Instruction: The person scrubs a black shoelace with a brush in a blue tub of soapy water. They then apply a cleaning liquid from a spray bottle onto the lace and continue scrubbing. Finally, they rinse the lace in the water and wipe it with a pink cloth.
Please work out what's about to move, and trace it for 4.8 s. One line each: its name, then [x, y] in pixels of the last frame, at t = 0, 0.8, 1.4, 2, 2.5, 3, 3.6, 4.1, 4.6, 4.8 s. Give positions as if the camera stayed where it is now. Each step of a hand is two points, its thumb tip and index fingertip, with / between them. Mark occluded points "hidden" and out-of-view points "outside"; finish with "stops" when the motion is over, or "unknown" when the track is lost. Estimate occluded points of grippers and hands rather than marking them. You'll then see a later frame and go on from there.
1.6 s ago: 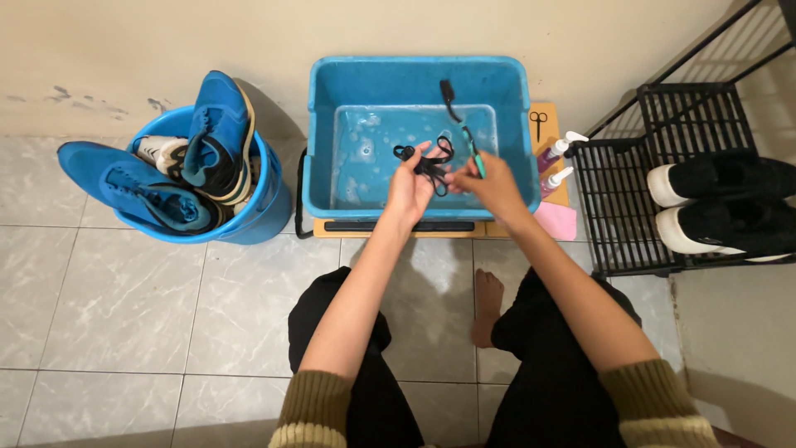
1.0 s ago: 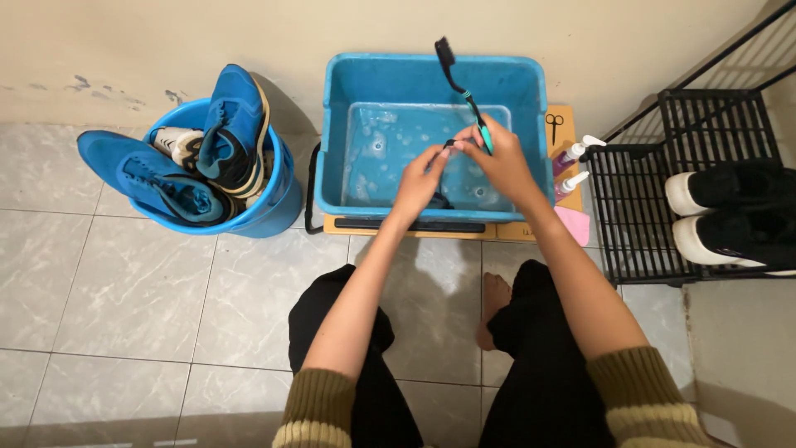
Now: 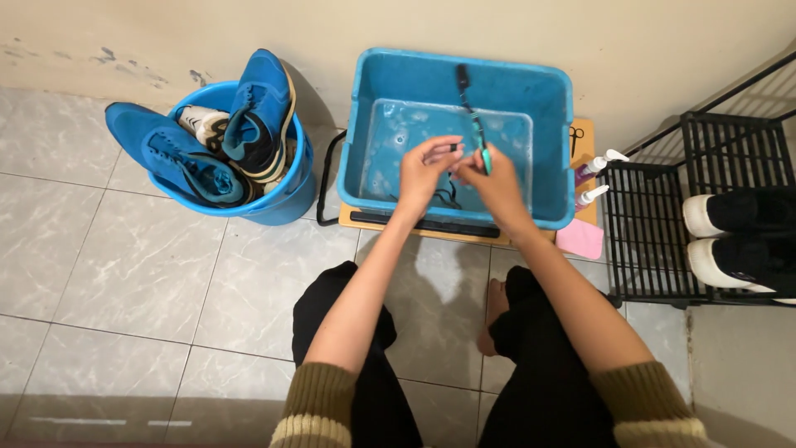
black shoelace: [450, 175] [462, 173] [465, 173] [456, 181] [472, 167] [467, 164] [468, 164] [470, 152] [466, 148] [454, 167]
black and teal brush: [475, 121] [509, 173] [507, 173] [509, 170] [518, 164] [536, 139] [510, 165] [506, 168] [513, 137] [514, 138]
left hand: [462, 157]/[456, 137] [475, 178]/[472, 134] [479, 182]/[477, 137] [469, 167]/[470, 145] [478, 184]/[479, 144] [474, 177]/[473, 135] [474, 176]/[472, 135] [485, 169]/[478, 123] [473, 156]/[471, 122] [465, 158]/[467, 134]
right hand: [455, 170]/[478, 170] [519, 184]/[509, 169] [517, 183]/[512, 173] [520, 179]/[516, 172] [529, 174]/[524, 168] [545, 150]/[542, 142] [521, 174]/[519, 166] [518, 176]/[513, 168] [521, 149]/[519, 145] [521, 148]/[521, 144]

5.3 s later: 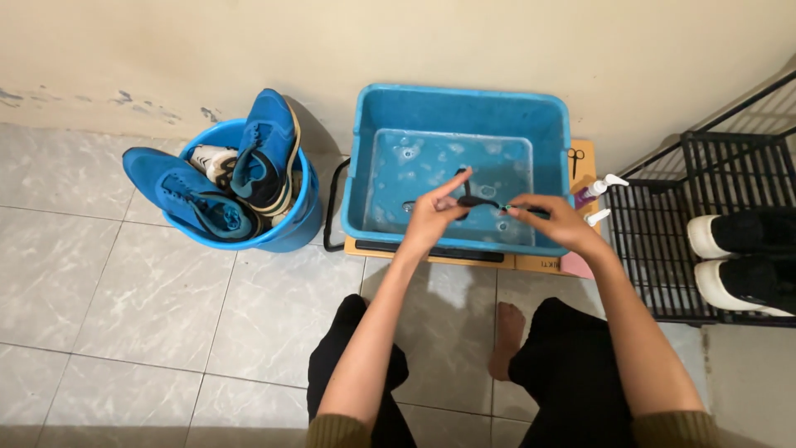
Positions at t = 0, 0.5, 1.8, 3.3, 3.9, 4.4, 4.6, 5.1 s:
black and teal brush: [502, 207] [514, 192] [546, 153] [509, 198] [514, 187] [510, 180] [504, 195] [516, 171]
left hand: [474, 209]/[470, 171] [476, 209]/[474, 171] [462, 194]/[460, 175] [473, 206]/[471, 162] [472, 203]/[467, 158] [474, 200]/[469, 156] [482, 201]/[475, 149] [468, 186]/[468, 159]
right hand: [511, 211]/[506, 207] [523, 198]/[521, 192] [554, 166]/[544, 169] [517, 205]/[515, 198] [520, 195]/[518, 191] [520, 186]/[522, 188] [511, 197]/[511, 198] [522, 179]/[523, 184]

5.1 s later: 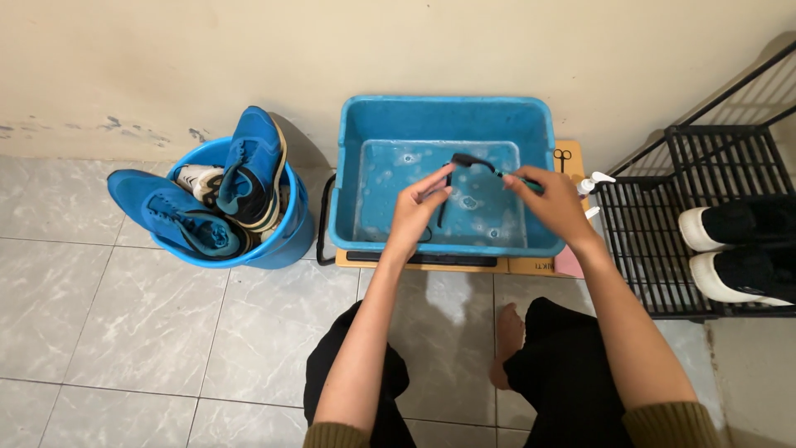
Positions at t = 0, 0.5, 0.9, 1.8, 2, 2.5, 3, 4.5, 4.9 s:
black shoelace: [446, 195] [446, 200] [452, 179] [456, 189] [455, 189] [454, 190] [445, 205] [453, 192] [450, 192]
black and teal brush: [499, 173] [500, 170] [497, 188] [496, 180] [494, 180] [493, 189] [508, 164] [494, 184] [493, 189]
left hand: [451, 190]/[450, 164] [453, 191]/[448, 163] [458, 197]/[452, 157] [462, 198]/[457, 148] [461, 199]/[457, 152] [463, 195]/[455, 141] [460, 189]/[457, 166] [454, 202]/[456, 158] [453, 202]/[453, 156]

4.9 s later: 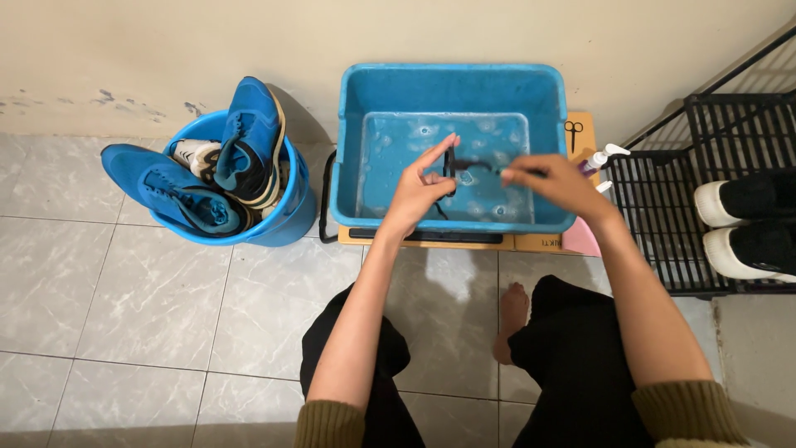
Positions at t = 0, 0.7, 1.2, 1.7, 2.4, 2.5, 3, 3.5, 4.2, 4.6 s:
black and teal brush: [496, 169] [508, 144] [501, 170] [509, 159] [509, 159] [500, 176] [516, 139] [515, 140] [503, 165] [499, 167]
left hand: [454, 183]/[454, 134] [455, 168]/[449, 140] [471, 177]/[467, 125] [471, 184]/[470, 132] [470, 181]/[466, 131] [469, 182]/[463, 129] [461, 174]/[461, 140] [464, 174]/[461, 135] [468, 179]/[462, 127] [464, 178]/[457, 129]
right hand: [503, 174]/[503, 177] [514, 152]/[512, 161] [507, 174]/[512, 178] [515, 168]/[521, 165] [516, 166]/[520, 166] [506, 180]/[510, 182] [521, 149]/[524, 158] [521, 147]/[523, 158] [508, 173]/[514, 173] [505, 172]/[512, 172]

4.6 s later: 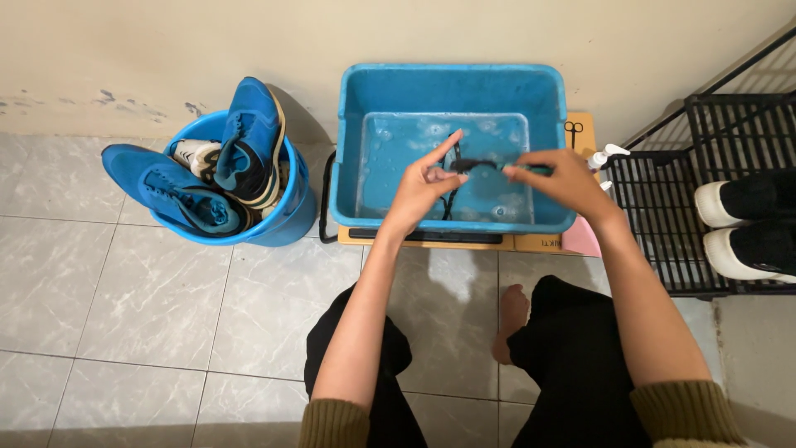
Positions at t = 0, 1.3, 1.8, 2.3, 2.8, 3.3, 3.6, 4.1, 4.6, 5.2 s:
black shoelace: [459, 172] [436, 174] [455, 169] [459, 173] [463, 170] [463, 171] [453, 193] [450, 179] stops
black and teal brush: [500, 167] [523, 130] [499, 158] [501, 166] [508, 151] [522, 133] [527, 132] [507, 160] [497, 170] [501, 165]
left hand: [465, 177]/[458, 128] [445, 164]/[443, 137] [461, 180]/[461, 136] [465, 181]/[457, 130] [467, 183]/[461, 131] [464, 183]/[460, 139] [460, 178]/[460, 163] [454, 173]/[451, 136] [464, 185]/[458, 136] [463, 183]/[457, 133]
right hand: [506, 172]/[513, 172] [531, 139]/[528, 154] [506, 162]/[513, 164] [504, 174]/[509, 170] [515, 161]/[524, 159] [523, 145]/[529, 149] [529, 142]/[534, 155] [512, 166]/[514, 166] [505, 175]/[509, 180] [506, 173]/[511, 169]

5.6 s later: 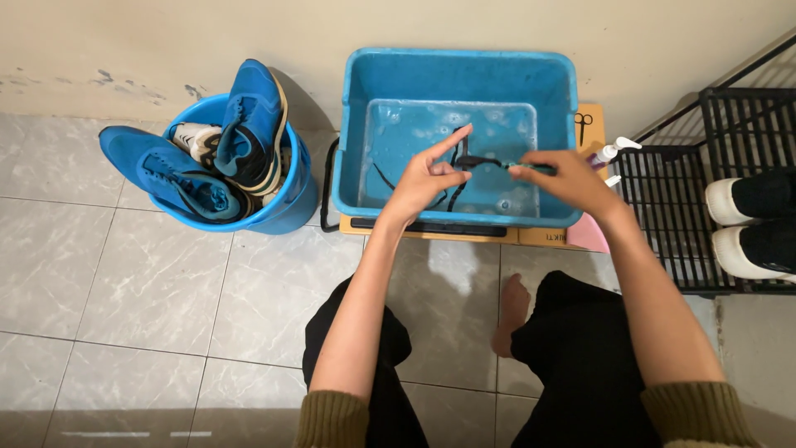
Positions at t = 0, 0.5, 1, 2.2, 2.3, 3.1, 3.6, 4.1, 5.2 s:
black and teal brush: [505, 164] [515, 144] [550, 108] [518, 140] [518, 145] [517, 148] [539, 121] [527, 131] [512, 150]
left hand: [473, 176]/[470, 123] [470, 177]/[465, 125] [455, 152]/[451, 128] [471, 182]/[464, 127] [472, 178]/[461, 122] [472, 183]/[463, 124] [464, 157]/[458, 124] [458, 160]/[454, 121] [475, 184]/[469, 128]
right hand: [511, 173]/[515, 170] [523, 153]/[530, 152] [558, 119]/[540, 138] [522, 148]/[532, 151] [525, 152]/[528, 155] [524, 154]/[529, 158] [543, 132]/[542, 151] [534, 139]/[538, 152] [522, 156]/[529, 153]

